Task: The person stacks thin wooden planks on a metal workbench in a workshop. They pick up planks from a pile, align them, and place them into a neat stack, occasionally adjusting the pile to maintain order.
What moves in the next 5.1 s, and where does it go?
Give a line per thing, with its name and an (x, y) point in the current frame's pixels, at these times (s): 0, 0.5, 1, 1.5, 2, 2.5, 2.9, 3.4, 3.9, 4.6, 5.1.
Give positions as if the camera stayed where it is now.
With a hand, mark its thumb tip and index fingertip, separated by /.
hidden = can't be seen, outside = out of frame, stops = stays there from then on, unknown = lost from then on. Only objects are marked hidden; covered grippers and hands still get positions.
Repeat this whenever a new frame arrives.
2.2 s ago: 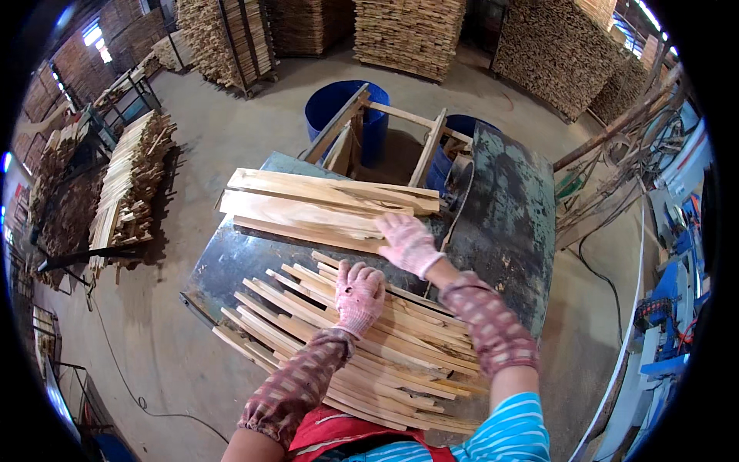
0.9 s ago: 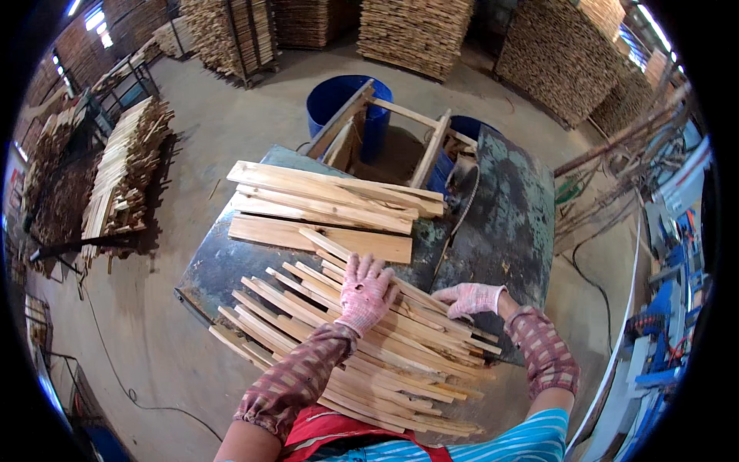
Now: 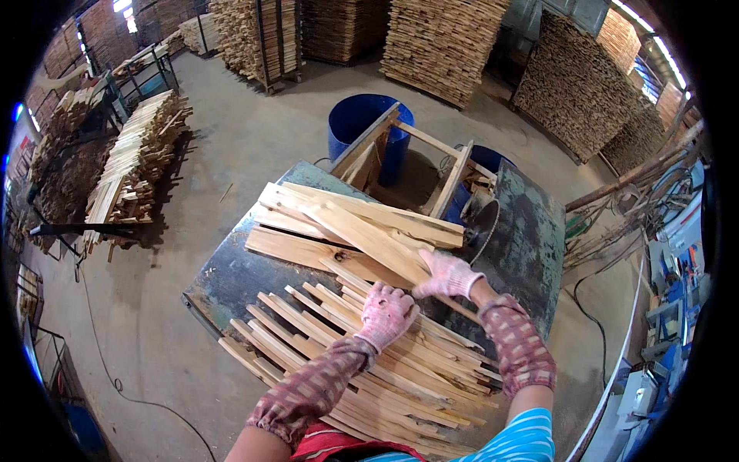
tapered pale wooden plank: (381, 246) (406, 298) hidden hidden hidden hidden hidden hidden hidden hidden hidden
wide plank with a dark knot: (329, 258) (329, 258) (336, 258) (372, 242) (457, 308) (457, 317) (443, 322) (443, 322) (443, 322) hidden hidden
pale plank with dark streaks: hidden (350, 224) (350, 224) (350, 224) (350, 224) (350, 224) (347, 228) (362, 243) (413, 287) (404, 293) hidden
tan plank with a split end: hidden hidden hidden hidden (386, 219) (386, 219) (386, 219) (386, 219) (386, 219) (364, 209) (415, 275)
left hand: (415, 309)/(407, 307) (416, 304)/(412, 285) (421, 311)/(414, 301) (420, 307)/(409, 304) (408, 297)/(403, 266) (403, 288)/(396, 281) (404, 288)/(392, 286) (402, 285)/(392, 286) (398, 284)/(398, 262) (409, 289)/(401, 288) (402, 280)/(391, 280)
right hand: (417, 291)/(424, 257) (459, 329)/(463, 325) (411, 297)/(419, 267) (451, 278)/(463, 252) (509, 345)/(523, 319) (497, 304)/(504, 292) (411, 265)/(418, 241) (432, 292)/(444, 266) (484, 327)/(487, 320) (442, 239)/(442, 218) (475, 318)/(484, 293)

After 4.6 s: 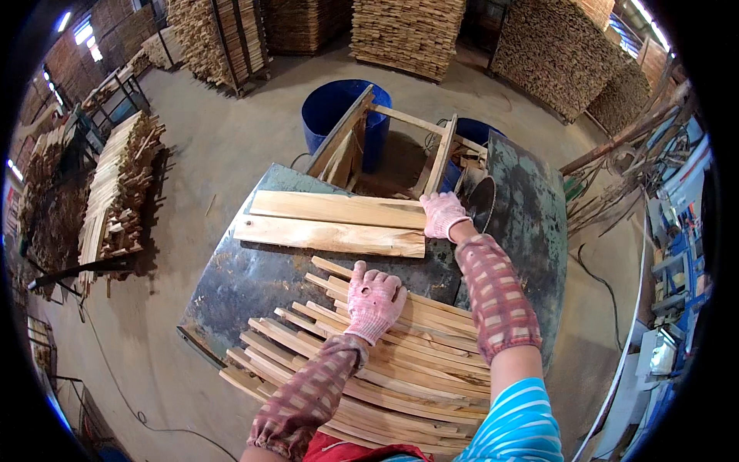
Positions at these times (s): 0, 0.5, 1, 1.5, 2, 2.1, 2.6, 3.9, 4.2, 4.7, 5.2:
tan plank with a split end: (341, 209) (407, 272) (414, 285) (406, 292) hidden hidden hidden hidden hidden hidden hidden
pale rough-edged plank: (329, 237) (329, 237) (329, 237) (327, 240) (385, 262) (388, 266) (369, 269) hidden hidden hidden hidden
smooth tan wooden plank: (343, 199) (343, 199) (343, 199) (343, 199) (343, 199) (343, 199) (339, 228) (404, 261) (416, 267) hidden hidden
left hand: (403, 288)/(394, 288) (394, 278)/(383, 280) (392, 278)/(392, 269) (407, 283)/(403, 281) (406, 275)/(400, 257) (407, 275)/(402, 260) (409, 282)/(404, 276) (392, 268)/(386, 248) (387, 264)/(384, 252) (373, 229)/(361, 211) (394, 202)/(386, 196)
right hand: (431, 225)/(428, 202) (479, 303)/(485, 276) (481, 296)/(482, 294) (408, 266)/(408, 237) (454, 294)/(456, 282) (460, 298)/(459, 288) (384, 243)/(384, 215) (474, 289)/(470, 283) (494, 299)/(490, 293) (503, 431)/(506, 427) (401, 412)/(404, 409)

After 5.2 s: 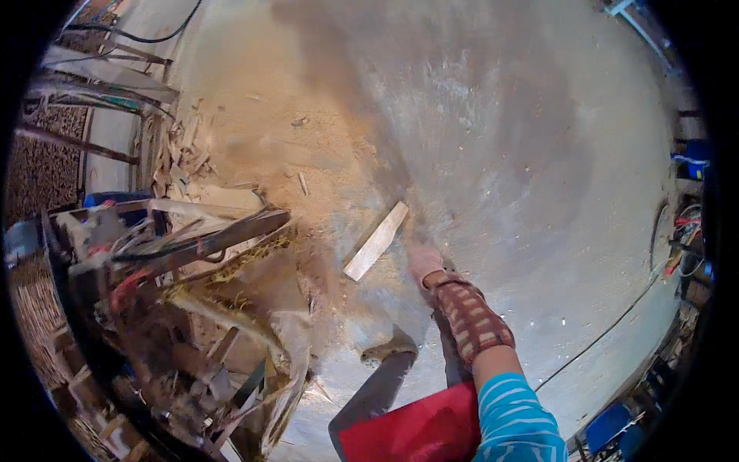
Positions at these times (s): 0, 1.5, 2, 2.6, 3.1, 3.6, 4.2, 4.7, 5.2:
short plank with a bark edge: (375, 241) (20, 273) (104, 390) (109, 384) (111, 390) (111, 390) (111, 390) (100, 371) (97, 364)
bundle of thin wooden planks: (224, 456) (224, 456) (224, 456) (224, 456) (224, 456) (224, 456) (224, 456) (194, 427) (193, 420)
left hand: (126, 443)/(130, 441) (149, 423)/(157, 423) (138, 425)/(132, 429) (145, 427)/(144, 419) (153, 432)/(151, 426) (150, 433)/(147, 427) (147, 430)/(144, 423) (141, 426)/(139, 418) (138, 427)/(137, 417)
right hand: (411, 256)/(409, 246) (38, 319)/(24, 282) (84, 366)/(84, 348) (66, 178)/(76, 167) (154, 146)/(168, 150) (192, 127)/(202, 139) (171, 121)/(186, 114) outside outside

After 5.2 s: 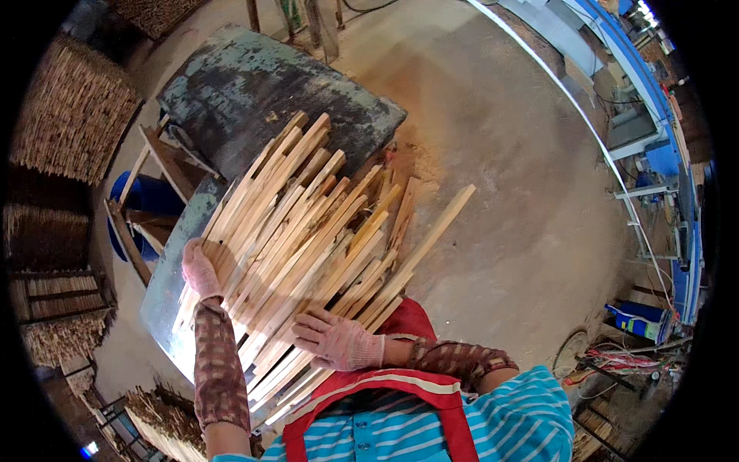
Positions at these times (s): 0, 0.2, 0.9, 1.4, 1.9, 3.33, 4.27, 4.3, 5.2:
sliding metal saw table: (176, 300) (176, 300) (176, 300) (176, 300) (176, 300) (176, 300) (160, 315) (160, 317) (161, 322)
left hand: (198, 248)/(201, 240) (200, 244)/(202, 237) (205, 249)/(208, 238) (195, 248)/(196, 241) (203, 247)/(203, 239) (215, 239)/(210, 230) (211, 240)/(207, 234) (209, 241)/(205, 235) (207, 234)/(205, 227)
right hand: (315, 362)/(300, 340) (325, 362)/(314, 343) (318, 358)/(312, 347) (347, 364)/(344, 358) (337, 355)/(354, 355) (336, 366)/(348, 352) (381, 170)/(391, 152) (381, 182)/(391, 160) (330, 359)/(338, 355)

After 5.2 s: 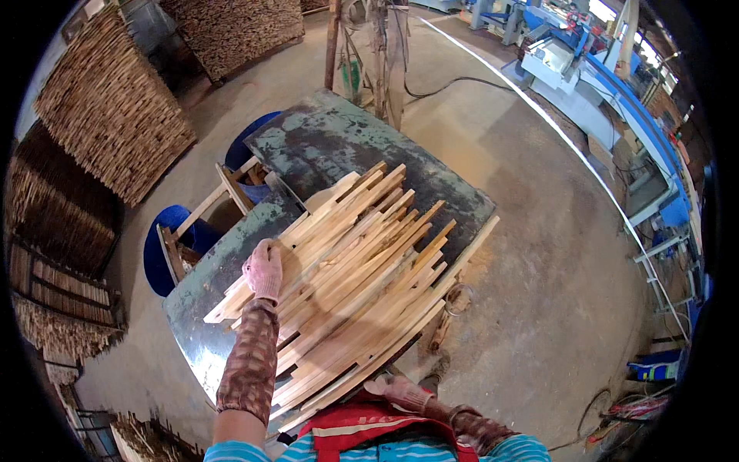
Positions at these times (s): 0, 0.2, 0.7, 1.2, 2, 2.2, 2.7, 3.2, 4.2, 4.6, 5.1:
bundle of thin wooden planks: (344, 291) (334, 293) (342, 290) (339, 291) (337, 288) (335, 285) (338, 285) (334, 294) (315, 294) (297, 294) (316, 313)
sliding metal saw table: (215, 300) (210, 304) (216, 293) (216, 295) (216, 292) (215, 289) (218, 285) (221, 286) (222, 299) (219, 293) (234, 313)
left hand: (274, 249)/(272, 244) (270, 254)/(268, 250) (265, 254)/(262, 249) (266, 253)/(262, 248) (264, 252)/(261, 246) (268, 249)/(264, 242) (266, 250)/(263, 245) (265, 245)/(261, 240) (264, 235)/(254, 230) (258, 227)/(247, 222) (278, 250)/(268, 246)
right hand: (372, 384)/(377, 388) (397, 324)/(400, 313) (381, 240)/(402, 206) (456, 237)/(466, 244) (459, 278)/(467, 271) (388, 373)/(385, 368) (353, 374)/(360, 359) (353, 368)/(352, 369) (344, 352)/(338, 350) (333, 341)/(326, 339) (349, 389)/(347, 352)

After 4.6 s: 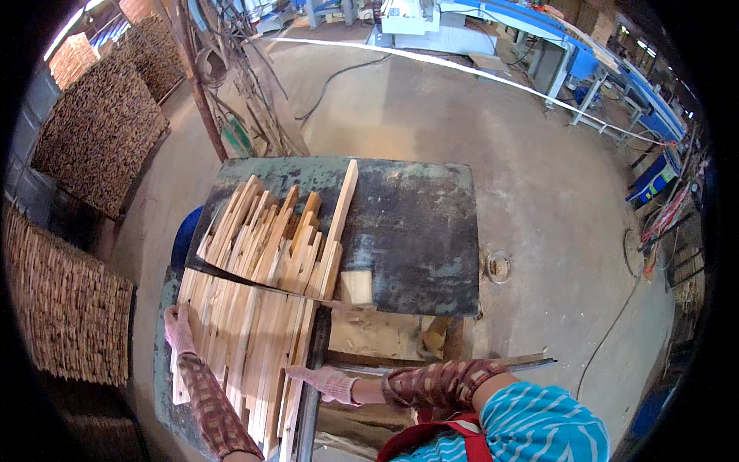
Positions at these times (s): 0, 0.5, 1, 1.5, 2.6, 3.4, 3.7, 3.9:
bundle of thin wooden planks: (245, 346) (271, 355) (351, 379) (366, 388) hidden hidden hidden hidden
long bark-streaked plank: (370, 254) (370, 254) (370, 254) (370, 254) (370, 254) (441, 266) (439, 267) (439, 276)
sliding metal saw table: (171, 375) (189, 387) (268, 420) (294, 399) hidden hidden hidden hidden
left hand: (183, 306)/(176, 308) (205, 315)/(199, 318) (267, 343)/(252, 340) (345, 388)/(313, 384) (329, 357)/(308, 357) (312, 365)/(295, 363) (301, 377)/(285, 375) (286, 392)/(274, 388)
right hand: (287, 369)/(296, 374) (349, 410)/(327, 377) (423, 407)/(409, 396) (491, 344)/(482, 345) (452, 319)/(455, 311) (454, 300)/(462, 288) (449, 301)/(458, 293) (450, 304)/(453, 303)

